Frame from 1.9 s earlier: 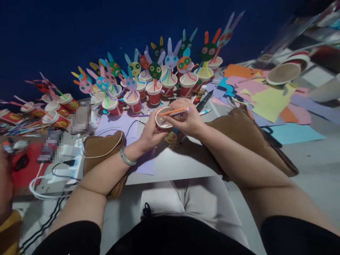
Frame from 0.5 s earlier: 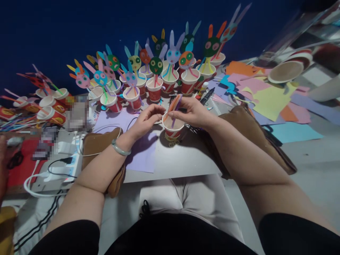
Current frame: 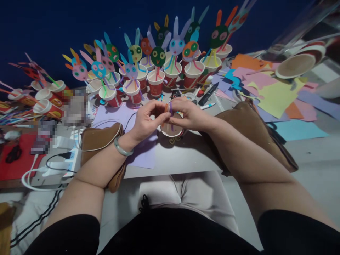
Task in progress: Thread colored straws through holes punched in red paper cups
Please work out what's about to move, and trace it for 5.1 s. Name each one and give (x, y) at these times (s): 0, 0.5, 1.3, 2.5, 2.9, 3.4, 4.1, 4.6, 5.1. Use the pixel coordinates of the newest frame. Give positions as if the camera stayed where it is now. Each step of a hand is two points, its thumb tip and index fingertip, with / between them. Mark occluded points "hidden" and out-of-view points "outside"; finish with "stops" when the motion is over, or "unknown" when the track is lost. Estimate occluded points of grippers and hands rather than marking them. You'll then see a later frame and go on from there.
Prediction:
red paper cup: (172, 127) (170, 115) (170, 112) (169, 115) (166, 115) (167, 117) (163, 111) (163, 113) (162, 114)
orange straw: (166, 110) (158, 106) (154, 110) (157, 109) (158, 114) (160, 116) (150, 108) (152, 108) (142, 103)
purple straw: (171, 109) (163, 105) (158, 108) (164, 108) (166, 112) (167, 113) (153, 105) (157, 107) (151, 104)
left hand: (174, 116)/(167, 110) (162, 101)/(157, 102) (165, 115)/(162, 109) (167, 111)/(161, 112) (170, 116)/(162, 115) (171, 115)/(168, 112) (170, 108)/(161, 105) (168, 113)/(165, 109) (166, 107)/(161, 105)
right hand: (162, 121)/(167, 120) (166, 118)/(162, 100) (163, 131)/(162, 96) (160, 136)/(163, 101) (157, 135)/(164, 100) (157, 135)/(162, 98) (161, 131)/(163, 99) (158, 132)/(161, 95) (159, 119)/(166, 103)

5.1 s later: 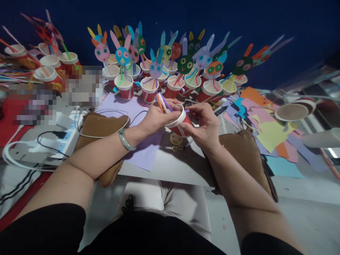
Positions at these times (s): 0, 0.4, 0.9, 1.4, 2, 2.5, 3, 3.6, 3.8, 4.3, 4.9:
red paper cup: (178, 120) (180, 121) (179, 116) (189, 107) (192, 105) (177, 107) (173, 115) (174, 118) (168, 116) (173, 121) (174, 121)
orange straw: (160, 103) (164, 103) (172, 99) (188, 89) (190, 89) (171, 95) (167, 106) (168, 111) (162, 109) (167, 112) (171, 110)
purple straw: (169, 107) (173, 106) (186, 104) (203, 93) (207, 93) (187, 101) (180, 107) (182, 108) (176, 106) (181, 108) (182, 107)
left hand: (184, 114)/(178, 111) (187, 111)/(182, 110) (189, 123)/(183, 105) (172, 98)/(174, 94) (181, 100)/(174, 101) (176, 90)/(172, 88) (175, 91)/(173, 94) (184, 96)/(176, 95) (178, 91)/(172, 93) (180, 96)/(174, 96) (182, 96)/(177, 96)
right hand: (175, 124)/(185, 111) (190, 111)/(189, 113) (204, 107)/(199, 109) (220, 100)/(217, 105) (223, 99)/(218, 103) (204, 106)/(204, 108) unknown

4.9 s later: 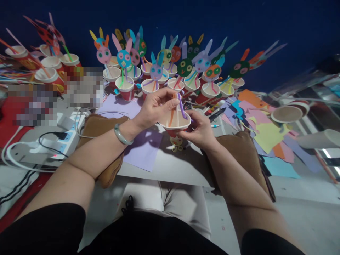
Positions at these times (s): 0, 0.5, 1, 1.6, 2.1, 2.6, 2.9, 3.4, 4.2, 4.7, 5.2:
orange straw: (172, 112) (170, 115) (169, 116) (173, 112) (177, 110) (172, 115) (171, 114) (170, 112) (171, 108) (169, 109) (164, 106)
purple straw: (182, 109) (182, 110) (184, 111) (186, 113) (189, 114) (188, 114) (186, 111) (183, 109) (180, 107) (178, 107) (172, 104)
left hand: (183, 98)/(177, 98) (182, 100)/(179, 100) (185, 104)/(184, 101) (186, 110)/(186, 106) (184, 111)/(190, 106) (185, 108)/(185, 103) (187, 103)/(182, 102) (182, 98)/(176, 103) (181, 97)/(175, 100) (174, 94)/(173, 98) (168, 90)/(168, 92)
right hand: (172, 131)/(177, 116) (174, 132)/(176, 119) (176, 133)/(178, 117) (174, 135)/(179, 118) (175, 135)/(179, 117) (174, 132)/(179, 116) (174, 130)/(181, 115) (173, 127)/(180, 114) (175, 125)/(184, 114) (172, 127)/(188, 116) (186, 119)/(184, 116)

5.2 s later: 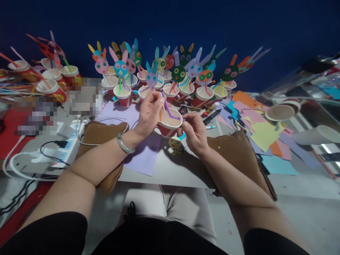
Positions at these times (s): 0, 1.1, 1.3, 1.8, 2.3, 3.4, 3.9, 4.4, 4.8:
red paper cup: (169, 122) (180, 113) (179, 113) (175, 116) (171, 114) (171, 118) (171, 117) (181, 118) (175, 120)
orange straw: (160, 111) (176, 102) (175, 102) (169, 100) (168, 98) (170, 102) (171, 102) (181, 102) (173, 105)
purple straw: (168, 109) (185, 100) (183, 100) (176, 105) (175, 101) (175, 104) (176, 104) (188, 103) (179, 107)
brown cloth pad: (241, 159) (241, 159) (241, 159) (241, 159) (241, 159) (221, 158) (229, 161) stops
left hand: (162, 97)/(163, 98) (178, 119)/(179, 92) (180, 125)/(178, 98) (182, 128)/(177, 102) (178, 124)/(174, 99) (180, 128)/(173, 106) (178, 128)/(171, 105) (193, 131)/(183, 101) (185, 138)/(175, 104)
right hand: (181, 123)/(180, 120) (197, 111)/(196, 112) (195, 111)/(194, 113) (186, 115)/(188, 118) (192, 103)/(186, 111) (221, 151)/(234, 144) outside/(326, 176) (318, 184)/(297, 165) (203, 133)/(198, 121)

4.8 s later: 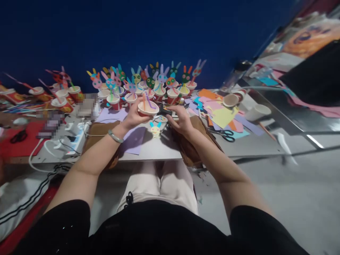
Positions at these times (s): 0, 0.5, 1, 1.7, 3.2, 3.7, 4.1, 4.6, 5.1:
red paper cup: (148, 110) (156, 115) (156, 117) (155, 116) (159, 116) (154, 113) (155, 112) (156, 114) (156, 115)
orange straw: (144, 101) (158, 112) (159, 116) (160, 112) (159, 110) (152, 102) (152, 101) (156, 105) (159, 104)
purple straw: (149, 101) (161, 111) (163, 116) (166, 110) (162, 111) (156, 102) (157, 102) (159, 105) (162, 105)
left hand: (154, 119)/(148, 100) (161, 124)/(158, 100) (162, 125)/(156, 109) (160, 125)/(155, 109) (156, 114)/(151, 120) (148, 109)/(146, 114) (147, 108)/(145, 114) (150, 112)/(149, 117) (151, 110)/(149, 115)
right hand: (166, 115)/(164, 110) (156, 114)/(157, 113) (156, 115)/(154, 115) (153, 112)/(155, 113) (156, 116)/(157, 116) (155, 112)/(158, 103) (153, 118)/(157, 101) (154, 114)/(154, 109) (155, 113)/(153, 108)

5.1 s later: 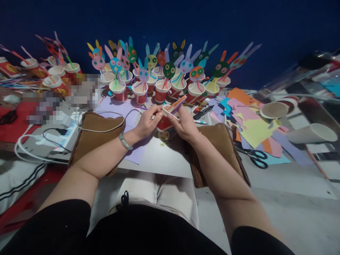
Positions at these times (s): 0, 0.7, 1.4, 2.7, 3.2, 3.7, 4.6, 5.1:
red paper cup: (168, 118) (164, 120) (166, 116) (163, 117) (162, 117) (161, 117) (163, 111) (169, 108)
orange straw: (175, 104) (160, 119) (153, 112) (155, 113) (157, 113) (154, 112) (161, 99) (168, 93)
purple straw: (178, 106) (165, 117) (158, 111) (160, 112) (161, 112) (159, 112) (169, 100) (176, 96)
left hand: (163, 112)/(159, 116) (171, 122)/(165, 121) (167, 113)/(163, 114) (168, 115)/(164, 113) (167, 116)/(162, 115) (168, 115)/(165, 112) (169, 119)/(161, 105) (159, 108)/(156, 100)
right hand: (168, 116)/(166, 107) (162, 127)/(162, 118) (160, 126)/(163, 110) (164, 120)/(161, 111) (166, 117)/(161, 109) (166, 116)/(163, 111) (178, 107)/(176, 107) (182, 105)/(182, 104)

